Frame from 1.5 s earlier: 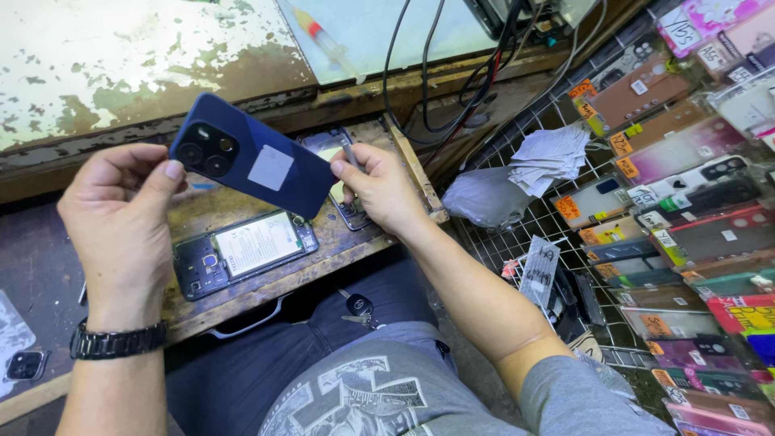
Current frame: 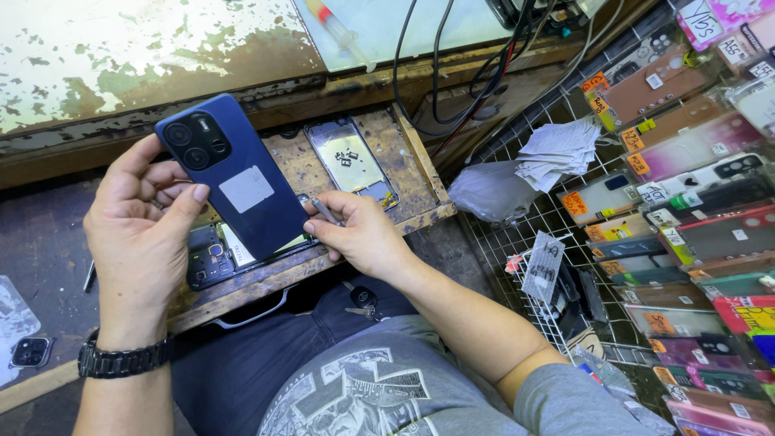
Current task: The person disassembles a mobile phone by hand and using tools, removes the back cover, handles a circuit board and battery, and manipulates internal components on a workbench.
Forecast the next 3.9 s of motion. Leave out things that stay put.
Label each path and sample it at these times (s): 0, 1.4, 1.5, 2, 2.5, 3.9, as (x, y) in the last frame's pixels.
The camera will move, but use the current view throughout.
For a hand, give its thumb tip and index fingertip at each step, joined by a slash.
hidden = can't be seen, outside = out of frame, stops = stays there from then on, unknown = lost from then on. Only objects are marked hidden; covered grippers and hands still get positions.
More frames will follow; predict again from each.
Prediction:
dark blue phone back cover: (232, 177) (234, 177) (233, 176) (231, 177) (233, 177) (245, 156)
silver metal craft knife: (325, 212) (326, 213) (325, 214) (324, 215) (334, 208) (353, 161)
left hand: (205, 185)/(168, 133) (266, 204)/(133, 114) (268, 194)/(143, 115) (245, 167)/(157, 132) (169, 153)/(151, 131) (131, 217)/(116, 216)
right hand: (307, 226)/(304, 215) (306, 228)/(303, 216) (306, 229)/(303, 218) (303, 227)/(302, 216) (311, 219)/(308, 213) (330, 168)/(326, 165)

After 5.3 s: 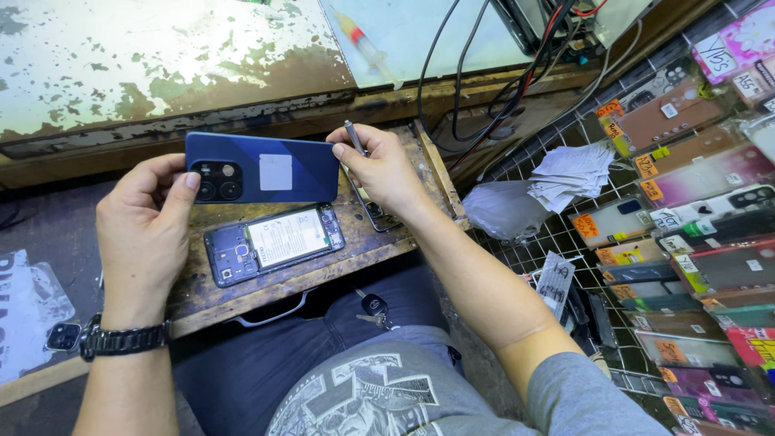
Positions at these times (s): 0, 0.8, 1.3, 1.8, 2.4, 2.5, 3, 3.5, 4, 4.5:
dark blue phone back cover: (262, 168) (258, 166) (256, 170) (263, 175) (260, 184) (254, 184) (258, 187) (262, 185) (261, 182) (259, 177)
silver metal craft knife: (356, 142) (347, 138) (347, 135) (347, 137) (340, 144) (337, 141) stops
left hand: (195, 173)/(191, 157) (192, 183)/(182, 158) (189, 187)/(170, 153) (200, 196)/(182, 156) (227, 202)/(186, 173) (222, 195)/(179, 175) (199, 179)/(183, 176) (187, 180)/(193, 172) (185, 185)/(182, 160) (184, 187)/(175, 152)
right hand: (333, 147)/(327, 144) (328, 137)/(324, 128) (326, 141)/(318, 124) (325, 141)/(317, 127) (319, 150)/(312, 135) (320, 152)/(314, 138) (315, 150)/(310, 139) (321, 150)/(316, 138) stops

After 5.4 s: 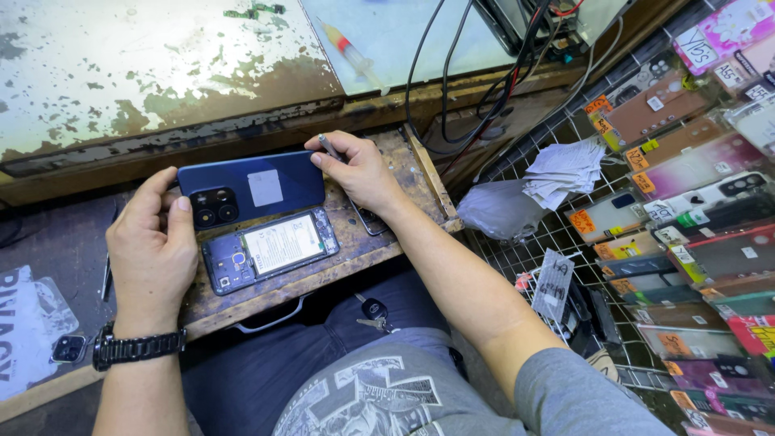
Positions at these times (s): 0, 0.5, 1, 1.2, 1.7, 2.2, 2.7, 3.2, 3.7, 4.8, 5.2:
silver metal craft knife: (331, 149) (331, 149) (329, 151) (327, 150) (328, 150) (328, 150) (327, 150) (335, 165) (320, 194) (323, 194) (407, 179)
left hand: (183, 200)/(173, 168) (183, 201)/(174, 171) (186, 203)/(177, 166) (186, 205)/(176, 168) (178, 201)/(168, 167) (182, 204)/(172, 167) (188, 204)/(171, 164) (184, 200)/(184, 189) (226, 217)/(194, 174) (225, 230)/(196, 172) (210, 270)/(188, 229)
right hand: (314, 159)/(309, 150) (314, 158)/(310, 149) (312, 158)/(309, 149) (311, 158)/(307, 148) (311, 158)/(305, 144) (312, 158)/(305, 144) (312, 158)/(306, 141) (330, 167)/(321, 154) (324, 196)/(320, 185) (332, 197)/(322, 185) (401, 181)/(398, 164)

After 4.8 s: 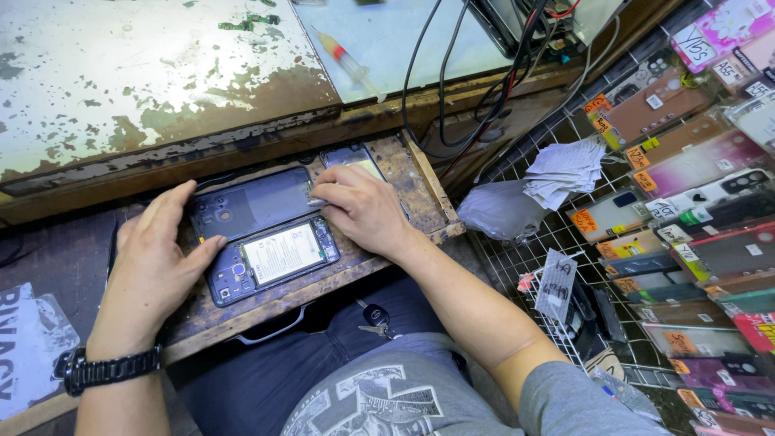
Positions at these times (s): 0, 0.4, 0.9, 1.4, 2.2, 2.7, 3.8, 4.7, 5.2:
silver metal craft knife: (317, 202) (401, 185) (411, 174) (406, 173) (409, 166) (349, 80) (356, 68) (348, 53) (350, 61)
left hand: (220, 241)/(190, 184) (204, 282)/(181, 242) (218, 302)/(200, 272) (195, 303)/(170, 286) (128, 287)/(104, 289) (158, 304)/(123, 296) (158, 305)/(131, 300) (160, 304)/(133, 299) (147, 303)/(121, 299)
right hand: (326, 205)/(316, 194) (394, 188)/(391, 171) (410, 178)/(411, 162) (407, 178)/(406, 163) (411, 177)/(408, 152) (351, 90)/(350, 74) (342, 74)/(348, 59) (359, 69)/(359, 58) (401, 99)/(400, 89)

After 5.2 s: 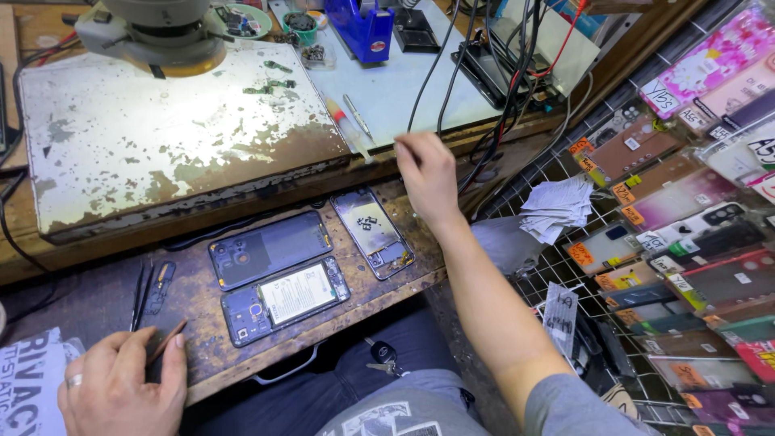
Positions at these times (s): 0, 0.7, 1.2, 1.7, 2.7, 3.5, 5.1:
left hand: (174, 341)/(151, 338) (166, 331)/(141, 332) (153, 336)/(136, 334) (143, 334)/(123, 333) stops
right hand: (402, 150)/(401, 142) (412, 196)/(413, 191) (410, 199)/(411, 193) (414, 197)/(416, 190) (419, 197)/(422, 188) (417, 201)/(419, 191) outside

